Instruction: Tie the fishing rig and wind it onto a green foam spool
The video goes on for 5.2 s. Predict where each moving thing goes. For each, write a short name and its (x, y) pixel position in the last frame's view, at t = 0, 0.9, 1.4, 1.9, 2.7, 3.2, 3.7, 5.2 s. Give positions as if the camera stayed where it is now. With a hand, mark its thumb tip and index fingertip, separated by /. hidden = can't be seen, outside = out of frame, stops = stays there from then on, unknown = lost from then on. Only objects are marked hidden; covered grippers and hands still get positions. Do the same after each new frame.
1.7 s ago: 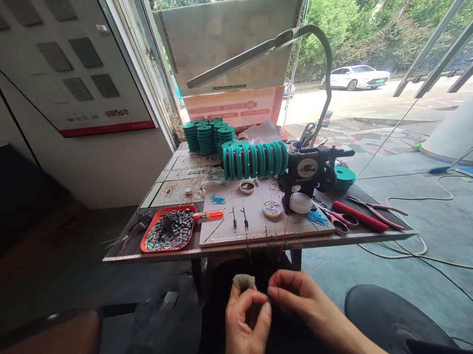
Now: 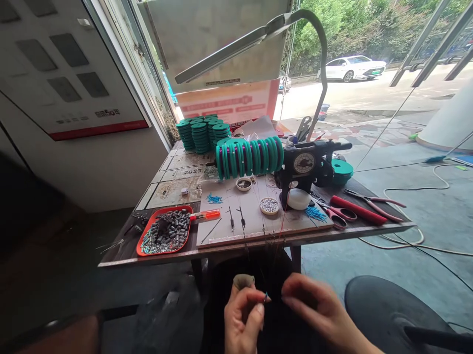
left hand: (266, 300)/(266, 303) (268, 303)/(268, 305) (267, 301)/(267, 304) (266, 301)/(267, 305) (264, 298)/(262, 303) (265, 300)/(263, 302) (260, 302)/(256, 295) (263, 296)/(259, 294)
right hand: (279, 294)/(281, 296) (273, 299)/(274, 305) (283, 291)/(287, 298) (288, 290)/(281, 297) (265, 294)/(261, 300) (261, 295)/(260, 302) (262, 295)/(263, 300) (263, 312)/(262, 315)

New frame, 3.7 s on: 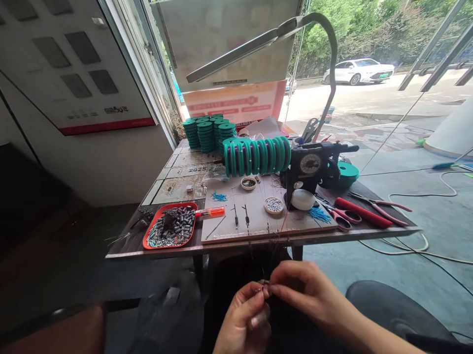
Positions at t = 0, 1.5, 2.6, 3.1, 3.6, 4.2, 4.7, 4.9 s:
thin metal needle: (214, 228) (214, 228) (214, 228) (214, 228) (214, 228) (228, 259) (247, 299) (247, 301)
fishing line rig with swivel: (267, 285) (264, 288) (267, 274) (266, 285) (253, 274) (238, 298) (234, 288) (233, 289)
left hand: (265, 295)/(260, 289) (268, 289)/(263, 288) (272, 278)/(267, 285) (268, 279)/(262, 287) (260, 274)/(255, 287) (242, 288)/(235, 300) (232, 288)/(235, 293) (233, 289)/(237, 292)
right hand: (266, 288)/(266, 294) (268, 304)/(265, 310) (269, 271)/(274, 282) (266, 283)/(266, 295) (254, 261)/(257, 261) (205, 241)/(209, 238) (256, 297)/(252, 299) (258, 303)/(252, 304)

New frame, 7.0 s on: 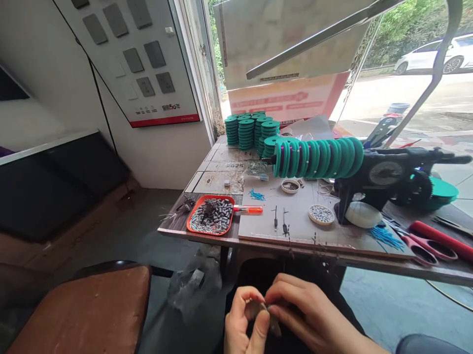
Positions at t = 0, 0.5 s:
right hand: (271, 302)/(265, 311) (274, 296)/(273, 316)

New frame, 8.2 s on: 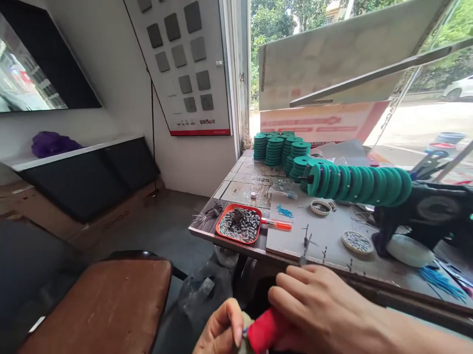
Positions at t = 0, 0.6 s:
red stick lighter: (268, 328) (274, 267)
right hand: (270, 339)/(285, 290) (276, 275)/(283, 277)

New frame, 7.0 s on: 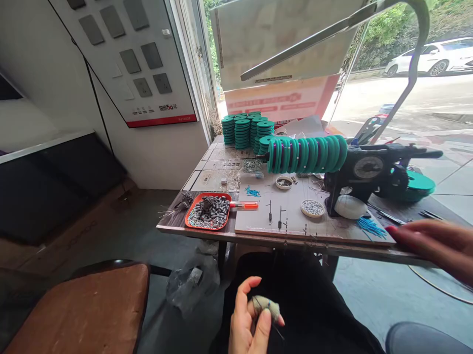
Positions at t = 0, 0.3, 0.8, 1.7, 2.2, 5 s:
thin metal needle: (271, 324) (262, 313) (256, 269) (248, 215) stops
fishing line rig with swivel: (268, 306) (268, 305) (280, 271) (278, 237) (280, 225) (267, 280)
right hand: (368, 258)/(365, 247) (267, 293)/(261, 301) (283, 263)/(288, 277) (270, 311)/(276, 321) (276, 195)/(262, 202) (274, 201)/(270, 207)

